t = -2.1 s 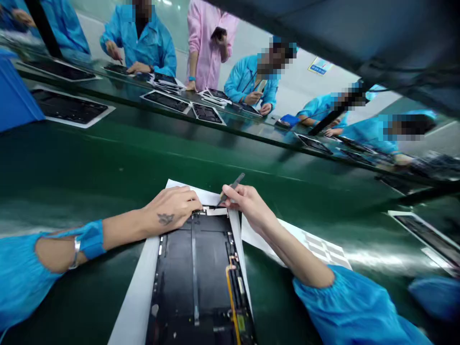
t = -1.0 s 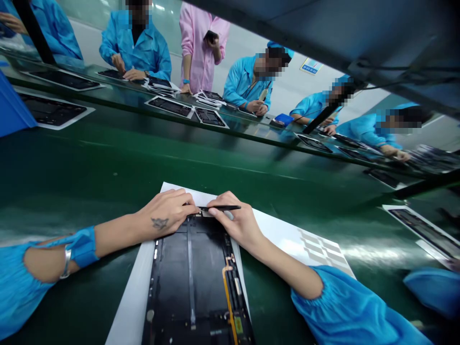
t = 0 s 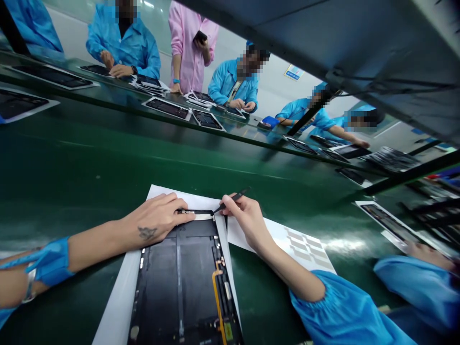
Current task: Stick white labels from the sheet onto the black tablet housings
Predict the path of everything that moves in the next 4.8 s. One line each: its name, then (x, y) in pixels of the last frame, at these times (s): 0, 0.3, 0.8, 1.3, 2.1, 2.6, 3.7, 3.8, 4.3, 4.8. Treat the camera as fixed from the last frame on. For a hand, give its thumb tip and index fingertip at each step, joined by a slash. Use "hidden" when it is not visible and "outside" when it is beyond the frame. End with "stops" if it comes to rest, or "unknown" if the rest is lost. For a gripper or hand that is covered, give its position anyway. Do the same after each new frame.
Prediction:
black tweezers: (231, 200) (233, 200) (231, 201) (230, 203) (233, 249) (233, 243) hidden hidden (215, 207) (224, 224)
left hand: (173, 214)/(194, 217) (174, 215)/(195, 217) (174, 214)/(195, 217) (173, 214)/(194, 218) (177, 217)/(195, 221) (174, 216)/(194, 219) (176, 217)/(185, 219) (176, 218)/(184, 220) (176, 219)/(189, 220) (177, 218)/(190, 220)
right hand: (222, 195)/(221, 206) (224, 195)/(220, 206) (220, 198)/(220, 210) (223, 194)/(221, 207) (219, 238)/(212, 232) (218, 236)/(212, 230) (199, 214)/(197, 220) (198, 214)/(196, 220) (216, 210)/(213, 215) (218, 222)/(213, 231)

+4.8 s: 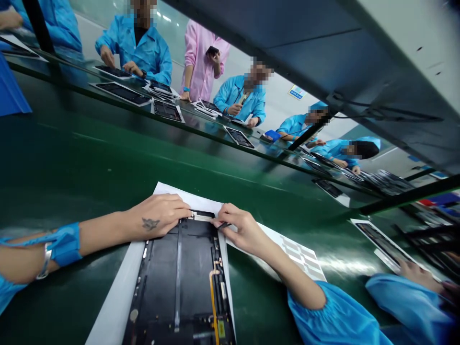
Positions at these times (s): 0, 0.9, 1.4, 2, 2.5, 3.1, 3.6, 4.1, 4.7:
black tweezers: (224, 225) (227, 209) (242, 206) (240, 208) (219, 233) (214, 230) (211, 229) stops
black tablet housing on white foam sheet: (181, 285) (184, 269) (187, 203) (194, 136) (203, 108) stops
left hand: (179, 215)/(191, 218) (175, 199)/(187, 191) (172, 149)/(168, 147) (183, 151)/(185, 139) (211, 227)/(212, 225) (211, 228)/(220, 219) (205, 224)/(219, 216) stops
right hand: (218, 223)/(212, 230) (220, 203)/(211, 207) (236, 196)/(224, 195) (235, 200)/(226, 199) (212, 222)/(211, 232) (204, 225)/(199, 233) (204, 223)/(203, 233) (203, 223)/(200, 231) (201, 226)/(199, 230)

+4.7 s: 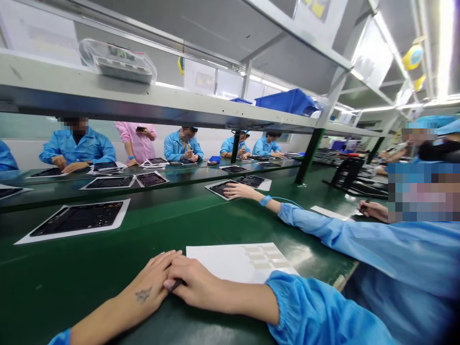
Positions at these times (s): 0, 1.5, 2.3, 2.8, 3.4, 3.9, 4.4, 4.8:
black tweezers: (176, 285) hidden hidden (217, 236) (283, 244) (273, 246) stops
black tablet housing on white foam sheet: (226, 190) (216, 191) (212, 194) (155, 257) (160, 338) stops
left hand: (173, 280)/(186, 261) (180, 275)/(191, 263) (173, 263)/(183, 251) (140, 284)/(156, 278) (247, 316)/(254, 295) (260, 292)/(270, 278) stops
right hand: (168, 287)/(167, 294) (208, 200)/(208, 198) (197, 202)/(198, 198) (198, 246)/(191, 248) (277, 242)/(273, 246) (266, 242)/(268, 253) stops

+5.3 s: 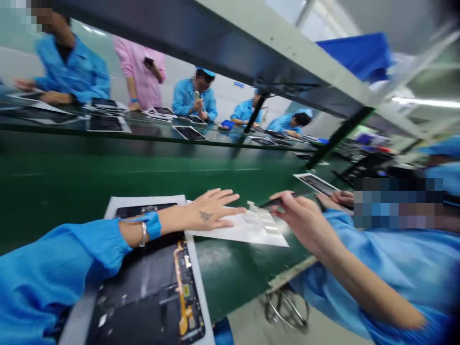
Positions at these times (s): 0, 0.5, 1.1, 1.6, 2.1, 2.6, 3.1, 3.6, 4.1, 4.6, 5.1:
black tweezers: (277, 200) (169, 192) (164, 192) (164, 192) (164, 192) (168, 193) (160, 206) (159, 210) (183, 197) stops
black tablet housing on white foam sheet: (147, 273) (137, 296) (136, 285) stops
small white label: (253, 206) (152, 216) (154, 215) (154, 215) (154, 215) (155, 215) (152, 217) (149, 216) (157, 216) stops
left hand: (225, 226)/(238, 214) (130, 214)/(134, 217) (125, 219)/(142, 222) (125, 218)/(141, 221) (125, 218)/(142, 221) (124, 217)/(147, 217) (127, 219)/(145, 219) (127, 219)/(144, 219) (121, 221)/(151, 219) stops
right hand: (272, 192)/(262, 198) (160, 187)/(166, 200) (153, 188)/(166, 204) (153, 189)/(166, 204) (152, 189)/(166, 204) (157, 190)/(165, 202) (148, 209)/(148, 213) (149, 213)/(145, 216) (176, 192)/(177, 202) (174, 194)/(174, 203) (174, 195)/(174, 205)

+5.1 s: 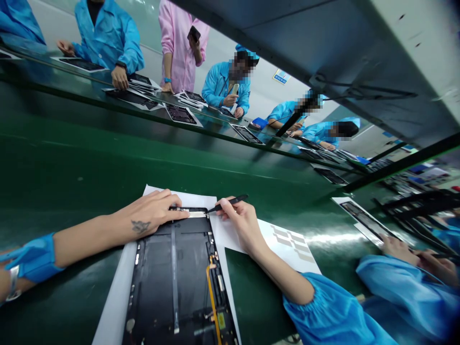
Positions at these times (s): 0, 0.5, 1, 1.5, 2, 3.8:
black tweezers: (227, 204) (218, 206) (209, 208) (201, 209) (214, 227) (233, 193)
left hand: (160, 210)/(189, 216) (183, 212)/(204, 215) (169, 212)/(182, 218) stops
right hand: (221, 198)/(215, 207) (215, 200)/(208, 205) (193, 212)/(190, 218) (207, 212)/(205, 218) (208, 220)/(202, 226) (227, 185)/(223, 193)

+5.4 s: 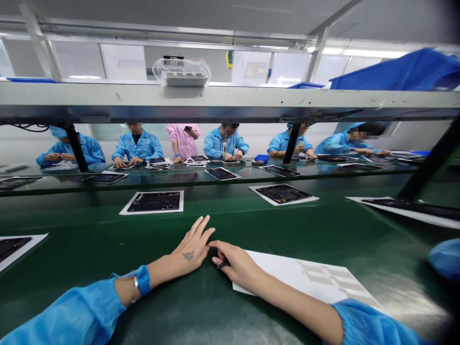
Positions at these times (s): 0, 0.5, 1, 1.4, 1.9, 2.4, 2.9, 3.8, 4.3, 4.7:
black tweezers: (223, 264) (222, 259) hidden hidden hidden (407, 281) (393, 278) (398, 273) (302, 258) (213, 231)
black tablet housing on white foam sheet: (283, 194) (283, 194) (271, 192) (264, 193) (208, 240) (196, 303) (199, 307) (199, 307) (201, 340) (201, 341)
small white label: hidden hidden hidden hidden hidden hidden hidden (359, 283) (275, 274) (201, 252)
left hand: (205, 246)/(215, 231) (205, 246)/(212, 233) (208, 244)/(213, 236) (205, 243)/(213, 235) (190, 263)/(207, 261) outside/(276, 330) (363, 331)/(372, 313) (364, 334)/(379, 320) (193, 252)/(196, 254) (185, 260)/(193, 260)
right hand: (217, 261)/(206, 251) (217, 255)/(207, 248) (258, 200)/(260, 196) (247, 201)/(248, 196) (256, 246)/(242, 239) (395, 274)/(381, 276) (378, 271)/(376, 282) (395, 264)/(384, 276) (303, 248)/(294, 257) (205, 227)/(213, 242)

